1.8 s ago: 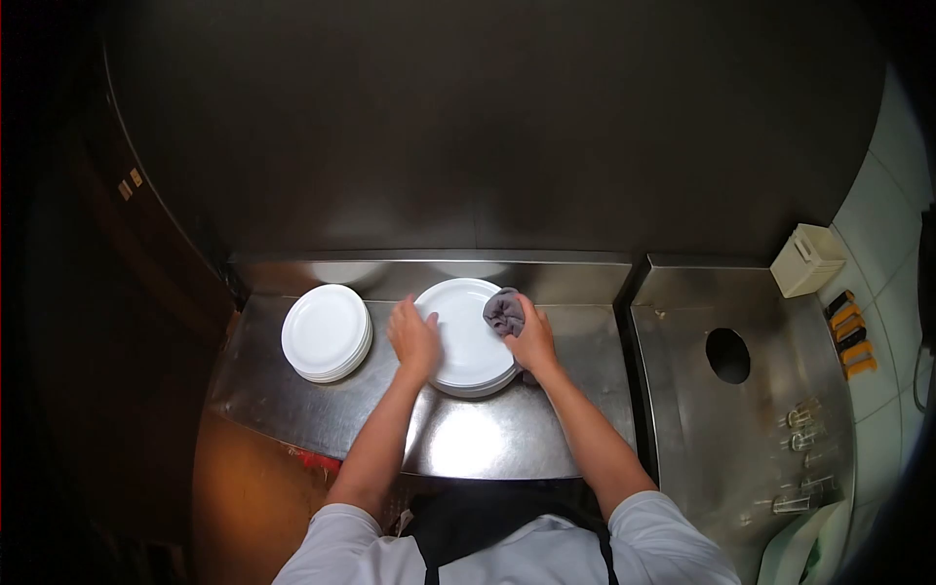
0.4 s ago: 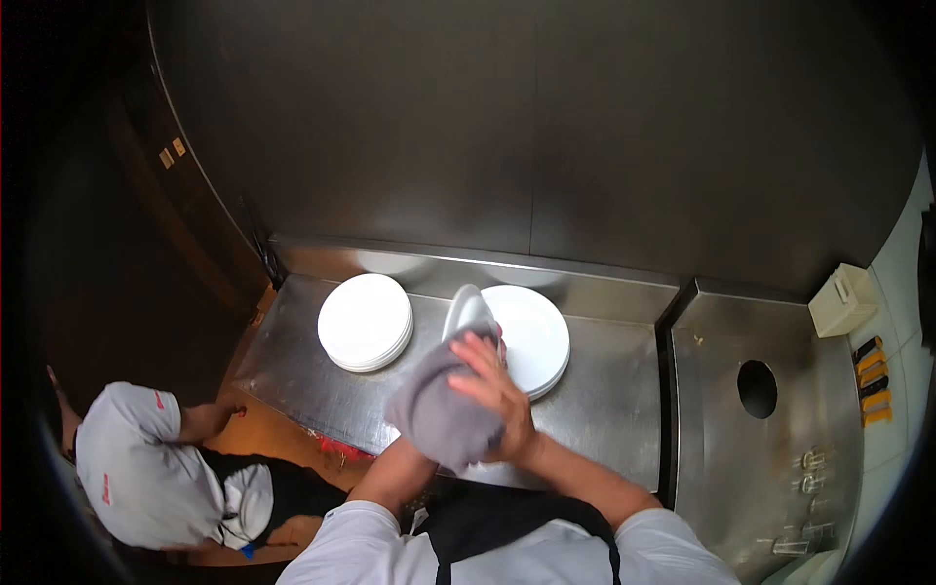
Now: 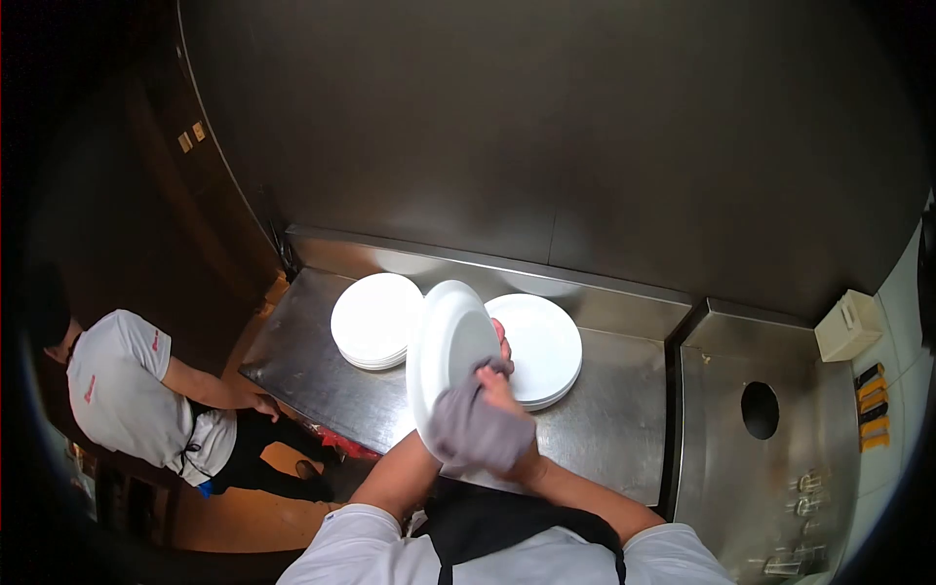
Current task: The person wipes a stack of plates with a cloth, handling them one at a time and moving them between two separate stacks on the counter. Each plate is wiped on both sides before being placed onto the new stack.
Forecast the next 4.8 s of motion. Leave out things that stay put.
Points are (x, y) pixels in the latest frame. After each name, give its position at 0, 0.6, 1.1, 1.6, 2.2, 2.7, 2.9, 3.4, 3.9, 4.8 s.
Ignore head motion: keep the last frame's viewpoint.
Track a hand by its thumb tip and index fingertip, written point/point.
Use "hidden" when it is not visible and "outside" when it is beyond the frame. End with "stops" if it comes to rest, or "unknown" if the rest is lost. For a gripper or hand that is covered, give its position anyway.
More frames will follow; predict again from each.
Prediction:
grey cloth: (477, 424) (425, 393) (540, 368) (575, 339) (520, 355) (598, 316) (603, 347) (597, 344) (594, 352) (482, 375)
white plate: (450, 366) (452, 397) (488, 344) (501, 315) (470, 392) (416, 387) (349, 357) (361, 332) (368, 314) (367, 318)
left hand: (461, 325)/(491, 342) (460, 333)/(491, 351) (450, 276)/(439, 291) (451, 336)/(425, 317) (430, 393)/(436, 370) (365, 386)/(362, 368) (323, 376)/(315, 367) (336, 357)/(326, 357) (355, 340)/(322, 346) (515, 408)/(479, 353)
right hand: (467, 430)/(477, 393) (450, 434)/(447, 362) (508, 403)/(558, 347) (553, 351)/(584, 335) (522, 368)/(520, 328) (567, 332)/(602, 291) (589, 355)/(608, 330) (584, 353)/(600, 329) (577, 362)/(600, 337) (486, 403)/(480, 361)

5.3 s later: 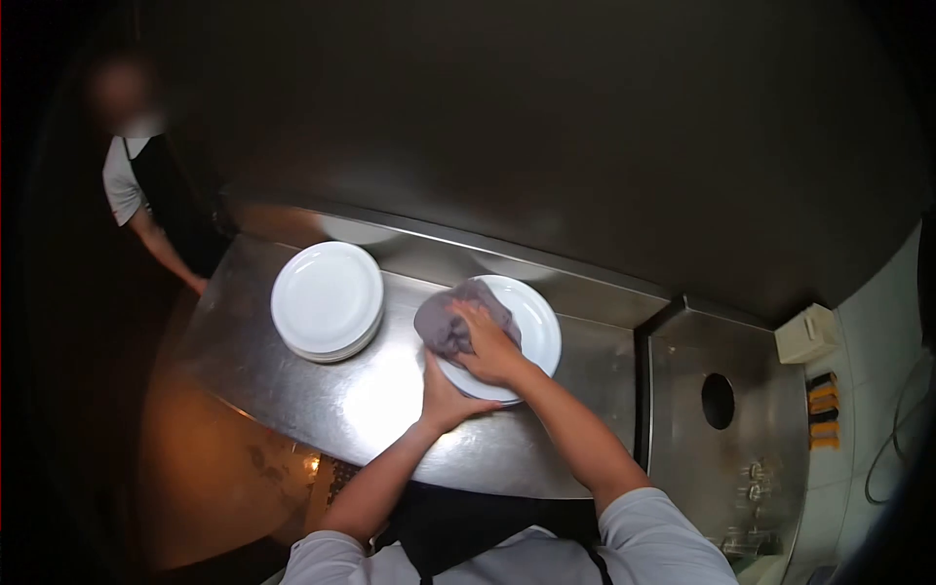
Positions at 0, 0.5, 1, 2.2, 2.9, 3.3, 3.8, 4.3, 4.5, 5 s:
grey cloth: (456, 320) (505, 318) (516, 384) (543, 327) (548, 340) (462, 431) (494, 383) (483, 393) (439, 481) (509, 474)
white plate: (500, 335) (500, 335) (500, 335) (494, 327) (485, 393) (422, 376) (417, 400) (399, 388) (399, 355) (425, 375)
left hand: (497, 402)/(441, 335) (497, 403)/(432, 333) (490, 392)/(424, 332) (461, 305)/(448, 287) (489, 315)/(505, 331) (451, 333)/(473, 357) (457, 338)/(474, 361) (452, 345)/(470, 367) (437, 327)/(455, 351) (437, 310)/(447, 328)
right hand: (455, 359)/(454, 311) (503, 352)/(506, 302) (515, 409)/(515, 360) (532, 347)/(562, 319) (509, 392)/(514, 358) (445, 461)/(465, 385) (462, 454)/(485, 379) (450, 456)/(473, 380) (431, 493)/(435, 449) (481, 459)/(489, 417)

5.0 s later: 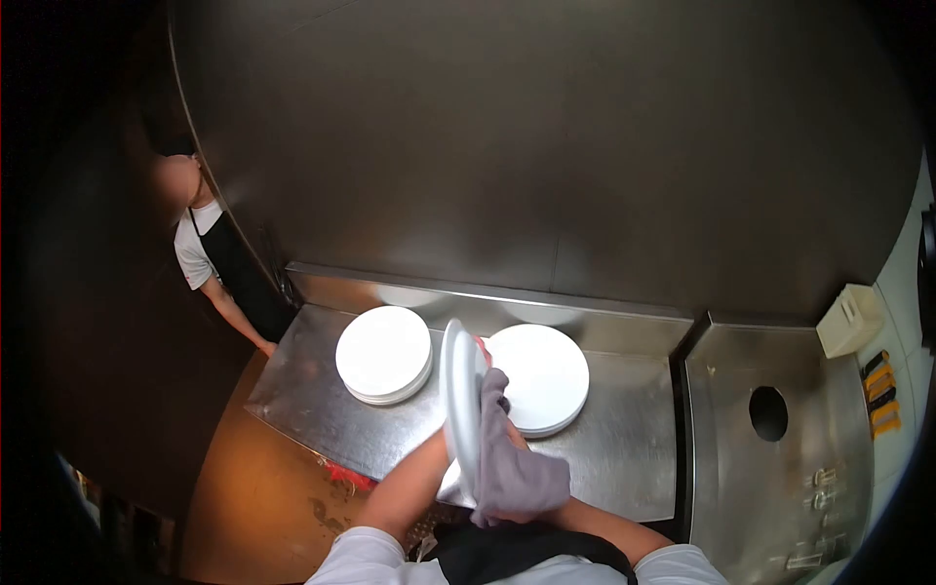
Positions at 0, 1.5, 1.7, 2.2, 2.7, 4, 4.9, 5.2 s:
grey cloth: (512, 465) (544, 381) (609, 354) (599, 370) (579, 356) (482, 396) (547, 396) (494, 348)
white plate: (465, 409) (488, 430) (388, 385) (372, 368) (385, 349) stops
left hand: (463, 345)/(475, 362) (445, 429)/(448, 412) (358, 404)/(359, 396) (358, 391)/(349, 385) (403, 382)/(362, 378) (537, 438)/(501, 397) (535, 430)/(473, 391) (539, 435)/(472, 394)
right hand: (489, 454)/(490, 412) (533, 377)/(546, 331) (584, 373)/(610, 344) (579, 383)/(600, 359) (562, 371)/(590, 347) (498, 429)/(484, 389) (557, 425)/(545, 388) (492, 385)/(494, 344)

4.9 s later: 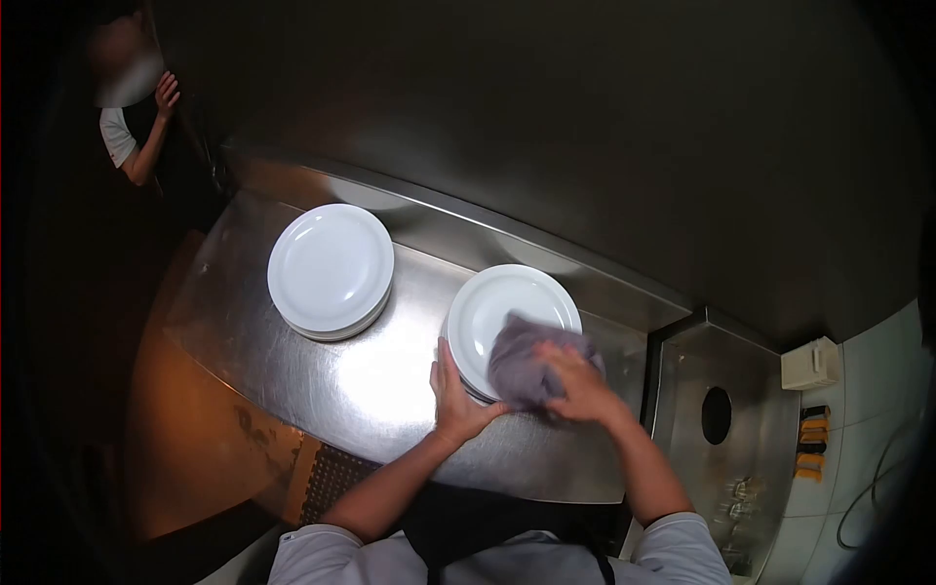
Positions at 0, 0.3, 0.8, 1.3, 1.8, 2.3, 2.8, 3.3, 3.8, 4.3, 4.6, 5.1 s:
grey cloth: (532, 363) (478, 290) (559, 340) (565, 315) (584, 312) (516, 459) (472, 473) (454, 482) (443, 476) (480, 484) (517, 491) (593, 534)
white plate: (512, 328) (512, 328) (512, 328) (514, 333) (530, 323) (464, 348) (459, 384) (419, 391) (399, 398) (430, 427) (441, 413) hidden
left hand: (512, 402)/(443, 342) (514, 407)/(441, 346) (487, 384)/(442, 330) (469, 303)/(457, 280) (482, 289)/(469, 261) (464, 272)/(482, 290) (468, 320)/(506, 338) (442, 338)/(478, 349) (443, 350)/(476, 359) (424, 371)/(454, 380) (451, 370)/(466, 384) (502, 399)/(501, 419)
right hand: (538, 400)/(532, 353) (468, 337)/(479, 285) (543, 375)/(569, 339) (552, 341)/(581, 313) (570, 338)/(602, 311) (505, 482)/(545, 433) (457, 477)/(467, 440) (447, 498)/(459, 458) (447, 489)/(438, 471) (458, 509)/(481, 476) outside/(497, 478) outside/(606, 540)

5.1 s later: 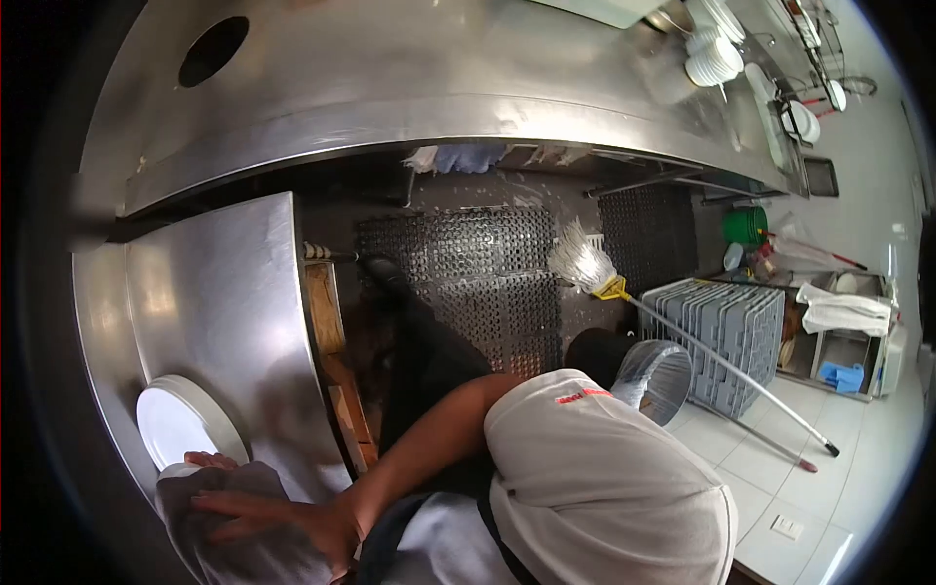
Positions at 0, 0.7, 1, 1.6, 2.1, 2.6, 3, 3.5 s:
grey cloth: (234, 526) (231, 546) (228, 548) (333, 560) (271, 542) (118, 462) (157, 472) (129, 460)
white plate: hidden hidden hidden (297, 549) (265, 563) (169, 559) (239, 548) (318, 581)
left hand: (235, 440)/(255, 422) (236, 430)/(265, 415) (235, 423)/(266, 410) (238, 527)/(252, 500) outside/(245, 555) outside outside/(273, 582) outside
right hand: outside/(226, 529) outside/(218, 528) outside/(215, 549) (325, 567)/(284, 560) (285, 559)/(248, 564) (144, 497)/(139, 480) (178, 493)/(157, 473) (138, 482)/(118, 451)

